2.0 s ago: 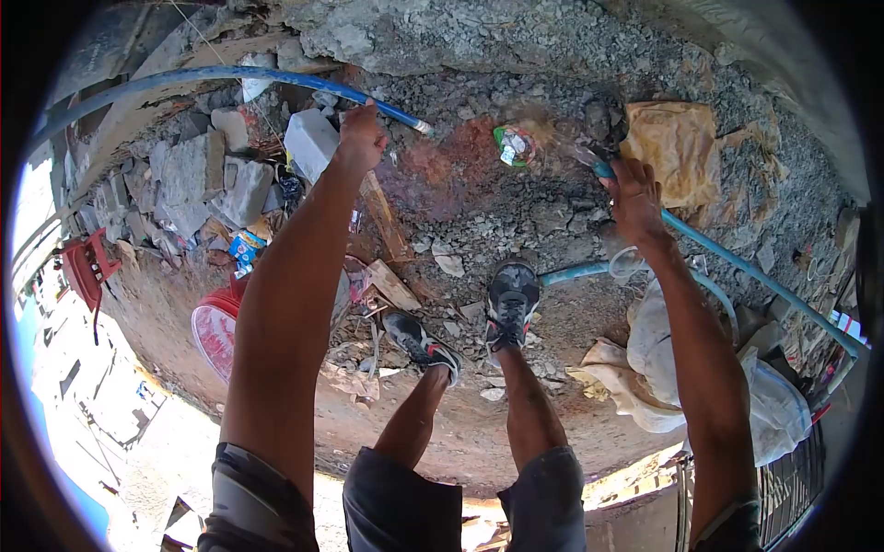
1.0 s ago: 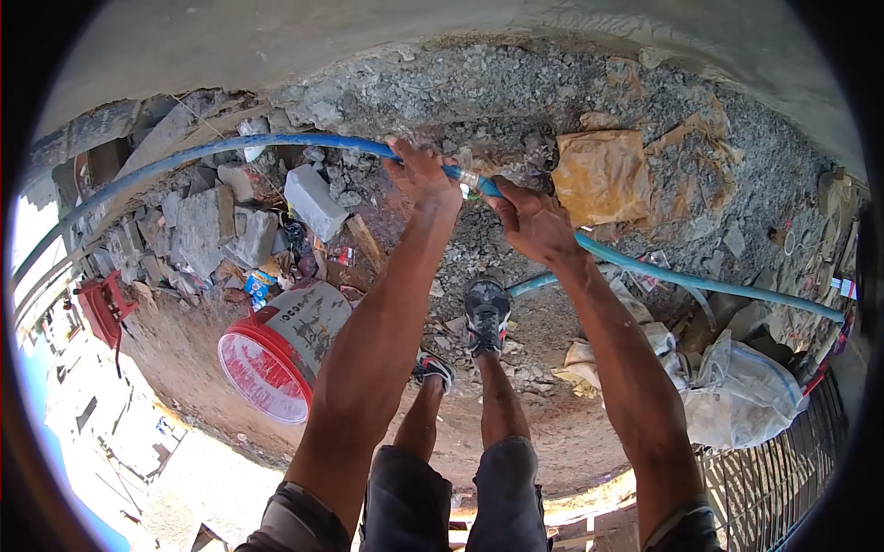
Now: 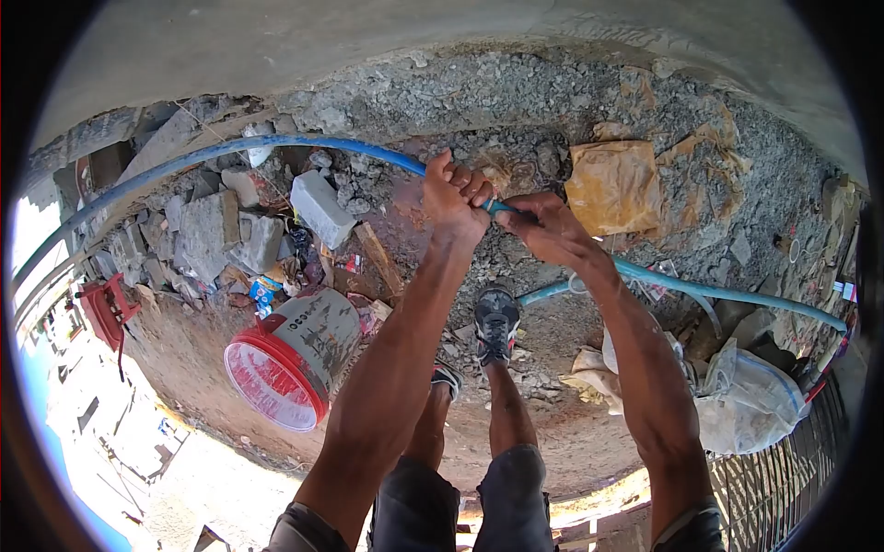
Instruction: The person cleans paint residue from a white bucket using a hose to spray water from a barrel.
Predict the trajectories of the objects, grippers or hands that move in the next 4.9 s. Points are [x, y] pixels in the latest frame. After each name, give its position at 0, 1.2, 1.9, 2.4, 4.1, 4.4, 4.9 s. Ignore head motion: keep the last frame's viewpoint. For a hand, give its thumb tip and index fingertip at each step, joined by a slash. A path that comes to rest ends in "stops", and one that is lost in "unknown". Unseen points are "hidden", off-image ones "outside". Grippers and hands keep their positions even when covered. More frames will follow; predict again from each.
red and white paint bucket: [291, 355] [291, 355] [291, 355] [291, 355] [210, 392] [149, 383] [78, 365]
dark blue hose: [338, 145] [365, 149] [421, 117] hidden hidden hidden hidden
light teal hose: [642, 275] [665, 269] [755, 304] stops
yellow-brown bag: [613, 186] [613, 186] [610, 185] [647, 201] [616, 229] stops
left hand: [444, 150]/[445, 175] [452, 141]/[454, 171] [504, 129]/[508, 141] [499, 139]/[497, 146] [270, 502]/[276, 497] [177, 468]/[181, 464] [83, 405]/[89, 392]
right hand: [502, 211]/[502, 213] [511, 201]/[516, 221] [642, 190]/[657, 188] [668, 248]/[673, 222] [239, 428]/[243, 413] [167, 421]/[163, 402] [89, 396]/[88, 381]

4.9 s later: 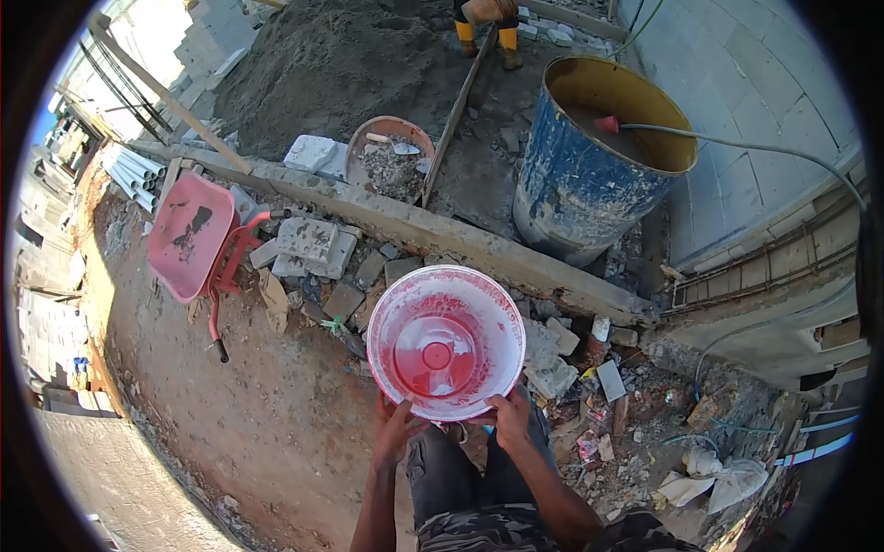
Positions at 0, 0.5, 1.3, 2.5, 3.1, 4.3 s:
red and white paint bucket: [446, 342] [465, 216] [478, 207] [473, 215] [432, 171] [445, 179]
dark blue hose: [725, 142] [725, 142] [725, 142] [664, 169] [586, 106] [606, 40]
left hand: [409, 396]/[397, 383] [444, 253]/[436, 243] [465, 234]/[452, 233] [465, 241]/[443, 247] [447, 198]/[438, 201] [442, 193]/[434, 205]
right hand: [488, 400]/[491, 381] [580, 228]/[583, 224] [629, 131]/[632, 127] [616, 153]/[617, 149] [604, 115]/[602, 110] [608, 44]/[618, 51]

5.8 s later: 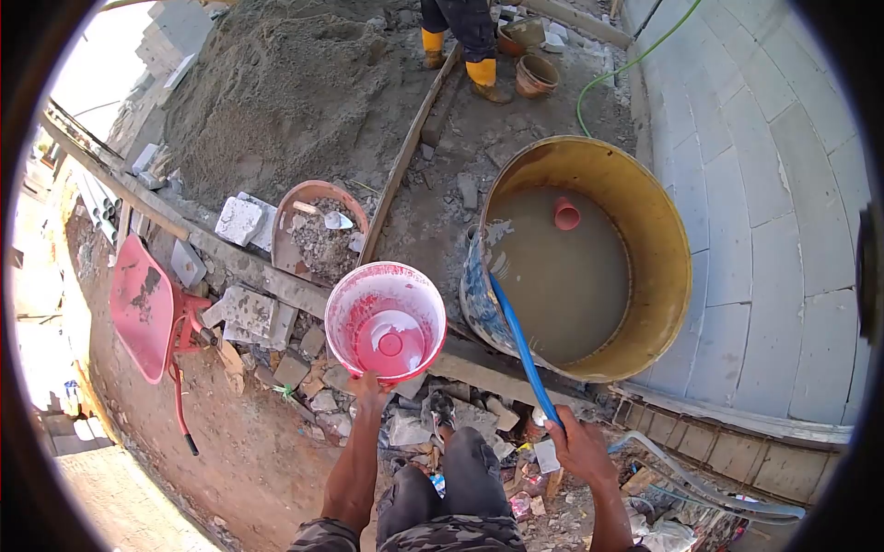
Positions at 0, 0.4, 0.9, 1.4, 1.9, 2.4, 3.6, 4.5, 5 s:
red and white paint bucket: [385, 323] [383, 332] [432, 352] [432, 355] [432, 355] [432, 355] [428, 358] [330, 447] [309, 438]
dark blue hose: [528, 359] [532, 356] [533, 359] [537, 384] [556, 372] [595, 376] [431, 521] [446, 518] [434, 490]
left hand: [377, 366]/[371, 360] [372, 378]/[357, 373] [410, 389]/[393, 385] [508, 298]/[523, 323] [585, 436]/[578, 445] [608, 305]/[606, 313] [405, 383]/[396, 374] [326, 449]/[313, 431] [342, 447]/[324, 431]
right hand: [551, 426]/[559, 420] [545, 411]/[550, 400] [551, 404]/[551, 397] [556, 466]/[557, 456] [527, 281]/[535, 276] [584, 410]/[594, 386] [418, 464]/[422, 456] [352, 477]/[352, 472] [355, 460]/[356, 456]

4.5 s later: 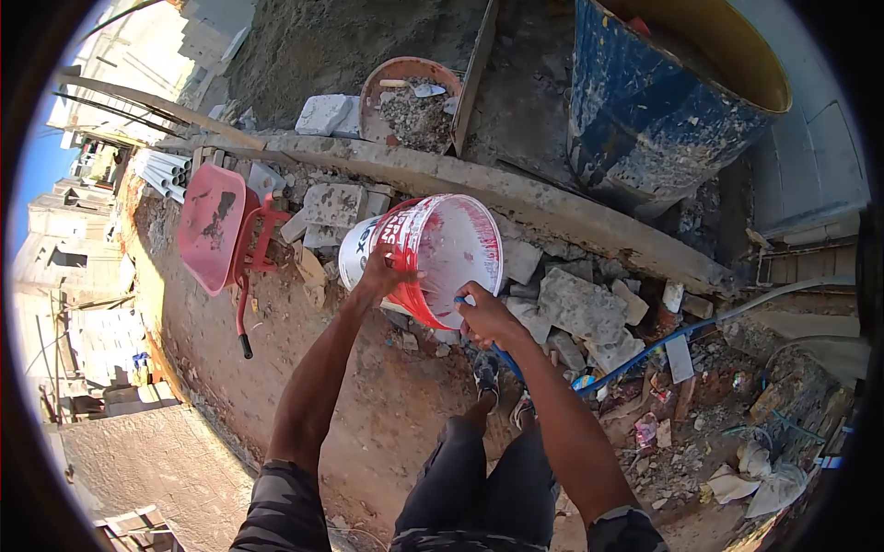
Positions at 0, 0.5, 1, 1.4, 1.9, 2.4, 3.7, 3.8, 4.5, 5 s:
red and white paint bucket: [428, 259] [397, 278] [390, 256] [432, 263] [458, 278] [458, 286] [455, 281] [458, 278] stops
dark blue hose: [608, 375] [573, 361] [558, 359] [549, 352] [576, 357] [566, 358] [532, 346] [536, 350] [545, 355] [555, 358]
left hand: [422, 273]/[404, 252] [443, 307]/[419, 282] [426, 302]/[412, 277] [409, 287]/[402, 269] [434, 302]/[431, 280] [424, 306]/[423, 282] [416, 279]/[417, 259] [420, 276]/[421, 256] [432, 274]/[428, 254] [433, 277]/[430, 257]
right hand: [458, 307]/[459, 302] [460, 319]/[462, 317] [454, 309]/[455, 307] [448, 306]/[448, 303] [489, 308]/[491, 307] [475, 315]/[476, 314] [454, 293]/[456, 286] [458, 292]/[462, 286] [469, 303]/[470, 297] [472, 307]/[474, 305]

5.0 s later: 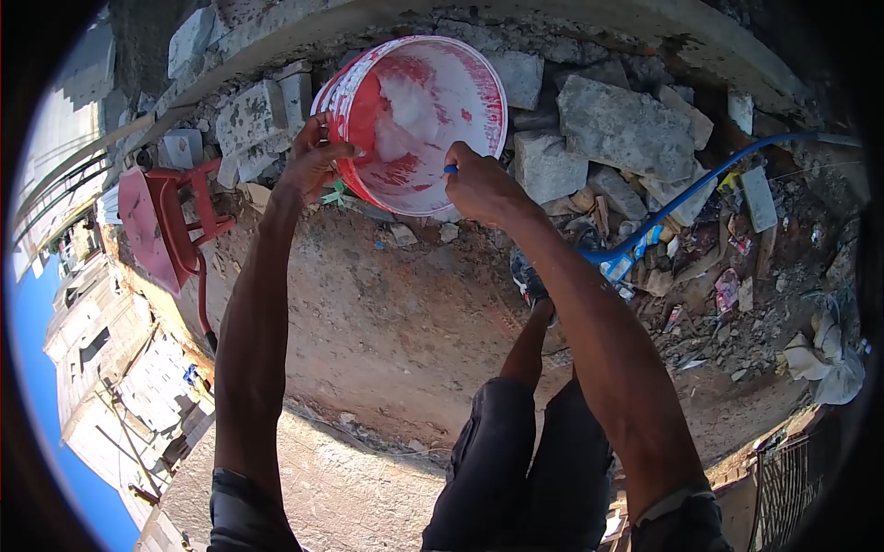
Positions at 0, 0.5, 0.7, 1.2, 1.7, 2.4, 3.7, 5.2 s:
red and white paint bucket: [412, 124] [411, 134] [412, 138] [411, 140] [419, 132] [459, 124] [497, 133] [461, 116]
dark blue hose: [635, 237] [631, 241] [623, 242] [625, 237] [644, 233] [700, 225] [730, 239] [685, 240]
left hand: [355, 146]/[343, 116] [347, 161]/[340, 126] [348, 163]/[340, 128] [349, 167]/[340, 130] [376, 150]/[363, 123] [505, 164]/[456, 129] [597, 145]/[546, 110] [450, 120]/[424, 92]
right hand: [448, 173]/[452, 167] [440, 199]/[441, 194] [434, 203]/[437, 199] [440, 208]/[441, 198] [480, 154]/[482, 139] [562, 173]/[552, 162] [631, 191]/[619, 173] [544, 174]/[541, 161]

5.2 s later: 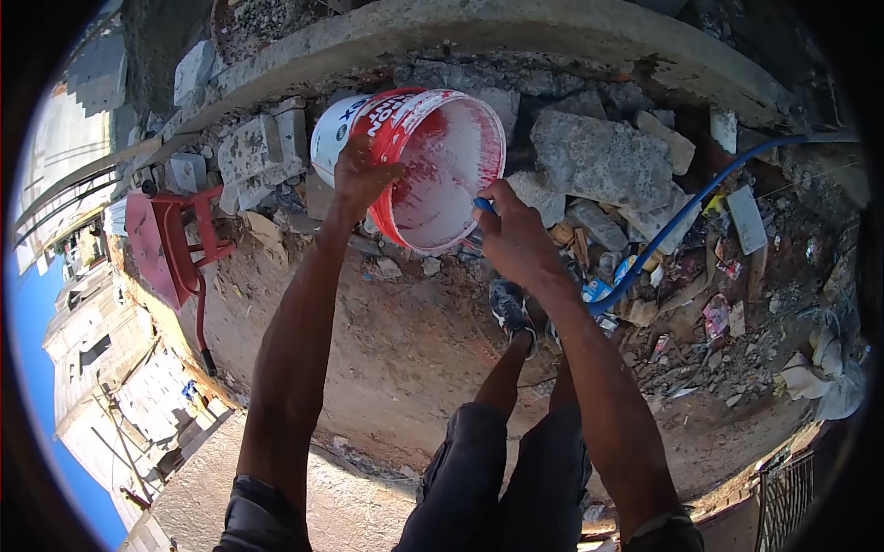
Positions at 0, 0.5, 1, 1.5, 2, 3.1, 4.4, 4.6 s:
red and white paint bucket: [414, 163] [397, 172] [414, 176] [416, 185] [418, 184] [424, 173] [416, 168] [414, 167]
dark blue hose: [631, 276] [592, 286] [593, 275] [595, 281] [630, 294] [613, 299] [572, 302] [569, 296]
left hand: [403, 168]/[382, 141] [314, 187]/[312, 166] [334, 201]/[331, 174] [338, 212]/[333, 182] [348, 213]/[340, 182] [358, 185]/[347, 158] [358, 178]/[347, 153] [359, 173]/[349, 150]
right hand: [481, 218]/[482, 204] [413, 231]/[422, 219] [423, 234]/[428, 226] [413, 245]/[416, 238] [467, 229]/[473, 210] [447, 256]/[454, 244] [383, 297]/[399, 289] [382, 297]/[393, 290]

